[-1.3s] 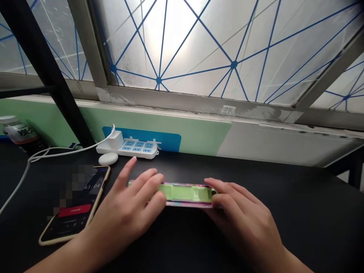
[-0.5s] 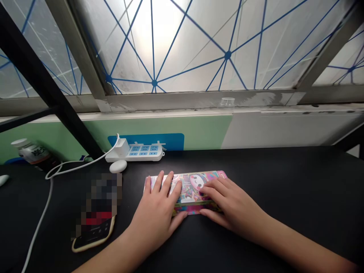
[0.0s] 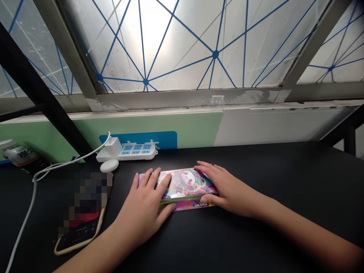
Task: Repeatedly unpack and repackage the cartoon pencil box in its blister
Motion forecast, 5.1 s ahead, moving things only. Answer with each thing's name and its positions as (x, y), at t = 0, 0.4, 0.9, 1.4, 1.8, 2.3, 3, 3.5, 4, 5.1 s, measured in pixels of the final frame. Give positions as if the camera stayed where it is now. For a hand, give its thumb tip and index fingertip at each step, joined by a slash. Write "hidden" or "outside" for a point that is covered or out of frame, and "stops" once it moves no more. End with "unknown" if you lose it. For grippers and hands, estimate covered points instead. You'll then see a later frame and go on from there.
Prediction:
green cartoon pencil box: (180, 187) (174, 188) (179, 201) (174, 208) (164, 206) (153, 204) (166, 187) (166, 187) (166, 187) (169, 185)
clear plastic blister tray: (180, 189) (178, 187) (183, 190) (171, 191) (163, 192) (153, 193) (167, 186) (173, 180) (176, 179) (173, 180)
colorful cartoon backing card: (185, 203) (175, 194) (181, 187) (174, 187) (178, 191) (208, 185) (232, 181) (271, 159) (205, 250) (189, 237)
left hand: (170, 201)/(170, 177) (169, 198)/(170, 171) (176, 206)/(178, 173) (166, 198)/(170, 188) (177, 208)/(168, 173) (176, 206)/(165, 172) (165, 197)/(162, 172) (160, 183)/(158, 168) (164, 185)/(160, 167) (167, 188)/(163, 169)
right hand: (200, 200)/(196, 170) (203, 198)/(197, 166) (204, 196)/(205, 164) (201, 195)/(194, 187) (192, 213)/(180, 185) (229, 202)/(213, 180) (211, 191)/(196, 175) (248, 167)/(217, 159) (162, 270)/(158, 234) (187, 186)/(184, 168)

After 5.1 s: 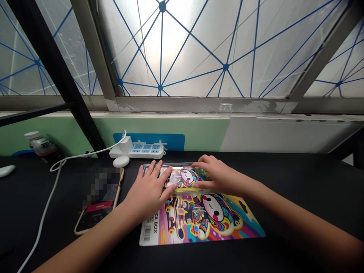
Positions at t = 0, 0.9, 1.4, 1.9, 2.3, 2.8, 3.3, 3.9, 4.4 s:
green cartoon pencil box: (182, 179) (181, 174) (208, 246) (200, 222) (203, 222) (198, 216) (208, 224) (203, 227) (202, 226)
left hand: (176, 185)/(172, 168) (167, 176)/(168, 164) (169, 246)/(184, 233) (160, 234)/(172, 207) (159, 236)/(163, 189) (160, 234)/(156, 186) (161, 237)/(164, 194) (162, 256)/(166, 195) (165, 247)/(161, 183)
right hand: (194, 184)/(192, 168) (201, 176)/(197, 167) (244, 252)/(222, 232) (235, 238)/(224, 207) (230, 196)/(228, 192) (239, 221)/(228, 200) (243, 207)/(236, 194) (202, 208)/(202, 203) (204, 202)/(205, 197)

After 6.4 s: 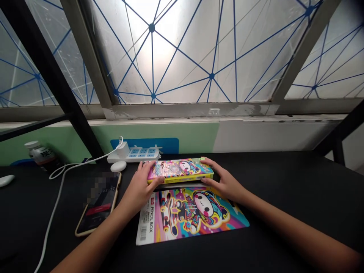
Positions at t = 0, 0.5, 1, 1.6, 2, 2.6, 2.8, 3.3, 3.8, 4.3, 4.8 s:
green cartoon pencil box: (180, 170) (179, 175) (176, 175) (167, 173) (166, 173) (167, 187) (164, 189) (165, 189) (164, 189) (164, 189) (167, 192)
clear plastic blister tray: (180, 184) (180, 184) (180, 184) (169, 172) (168, 172) (172, 185) (169, 186) (169, 185) (168, 186) (170, 185) (172, 188)
colorful cartoon backing card: (189, 214) (189, 214) (189, 213) (199, 218) (205, 227) (231, 196) (233, 194) (228, 198) (235, 192) (232, 193) (236, 194)
left hand: (162, 172)/(155, 160) (160, 179)/(155, 167) (179, 187)/(176, 168) (170, 176)/(166, 170) (170, 177)/(168, 166) (173, 192)/(172, 180) (171, 196)/(171, 181) (171, 197)/(170, 180) (170, 197)/(170, 180) (169, 197)/(169, 180) (173, 201)/(173, 183)
right hand: (203, 177)/(201, 160) (203, 183)/(197, 170) (192, 252)/(177, 217) (191, 216)/(190, 197) (201, 204)/(206, 200) (220, 175)/(231, 184) (221, 174)/(232, 182) (217, 178)/(232, 186) (223, 173)/(235, 180) (220, 173)/(228, 180) (212, 175)/(214, 177)

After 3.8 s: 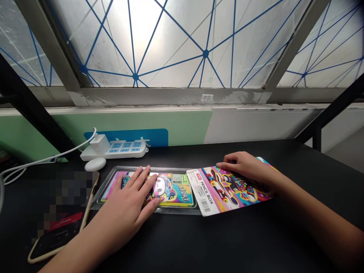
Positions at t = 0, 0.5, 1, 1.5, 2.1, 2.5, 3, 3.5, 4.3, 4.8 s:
green cartoon pencil box: (151, 189) (151, 189) (154, 193) (156, 198) stops
clear plastic blister tray: (152, 191) (154, 190) (157, 193) (160, 198) (161, 198) (161, 199) (162, 197) (163, 198) (155, 204) (154, 201)
colorful cartoon backing card: (230, 187) (228, 191) (234, 193) (249, 197) (250, 196) (249, 195) (247, 196) (245, 194) (250, 196) (253, 191)
left hand: (157, 198)/(158, 178) (157, 198)/(157, 178) (161, 203)/(161, 181) (164, 208)/(164, 185) (166, 209)/(164, 186) (166, 210)/(164, 185) (166, 211)/(164, 186) (167, 214)/(164, 185) (173, 213)/(167, 183) (174, 217)/(167, 181)
right hand: (216, 166)/(228, 172) (213, 167)/(221, 173) (205, 169)/(207, 170) (206, 179)/(217, 185) (207, 178)/(217, 184) (206, 174)/(214, 180) (204, 173)/(211, 180) (203, 174)/(209, 180) (202, 176)/(207, 183) (208, 173)/(213, 178)

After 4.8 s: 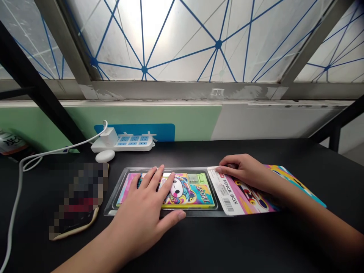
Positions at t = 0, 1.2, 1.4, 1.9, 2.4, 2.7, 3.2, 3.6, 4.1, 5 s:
green cartoon pencil box: (166, 190) (165, 186) (164, 186) (163, 183) (178, 186) (197, 188) (190, 188) hidden hidden (188, 162)
clear plastic blister tray: (167, 192) (166, 188) (165, 187) (165, 185) (178, 188) (198, 191) (191, 190) hidden hidden (188, 161)
colorful cartoon backing card: (263, 190) (262, 190) (264, 190) (265, 191) (262, 190) (257, 182) (253, 185) (199, 186) (201, 185) (190, 179)
left hand: (182, 210)/(175, 175) (180, 211)/(174, 173) (180, 210)/(174, 172) (183, 206)/(174, 170) (204, 208)/(186, 172) (219, 189)/(206, 163) (144, 158)/(150, 154) (131, 157)/(144, 150) (151, 174)/(147, 157) (130, 153)/(131, 150)
right hand: (216, 169)/(220, 174) (217, 168)/(222, 173) (218, 167)/(222, 172) (217, 166)/(222, 173) (214, 166)/(216, 169) (213, 162)/(213, 160) (218, 182)/(211, 159) (161, 186)/(165, 166) (213, 168)/(209, 156) (220, 174)/(228, 166)

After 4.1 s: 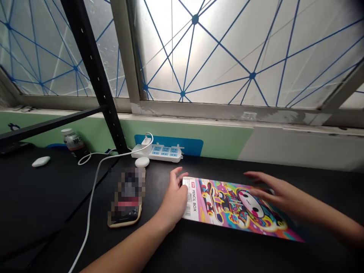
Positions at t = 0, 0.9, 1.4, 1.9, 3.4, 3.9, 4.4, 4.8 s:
green cartoon pencil box: hidden (226, 181) (220, 201) (225, 204) hidden (200, 197) (202, 197) (204, 191)
clear plastic blister tray: hidden (227, 181) (221, 204) (227, 204) hidden (201, 200) (201, 199) (206, 193)
colorful cartoon backing card: (236, 206) (230, 198) (225, 222) (225, 198) (224, 201) (266, 215) (273, 217) outside
left hand: (188, 187)/(182, 169) (179, 166)/(175, 162) (207, 205)/(203, 182) (204, 216)/(213, 186) (215, 225)/(197, 179) (222, 216)/(212, 182) (219, 197)/(204, 175) (212, 192)/(200, 173)
right hand: (248, 191)/(241, 177) (259, 199)/(267, 193) (259, 234)/(235, 201) (253, 221)/(244, 184) (246, 237)/(230, 200) (241, 246)/(228, 198) (230, 227)/(217, 199) (330, 250)/(283, 218)

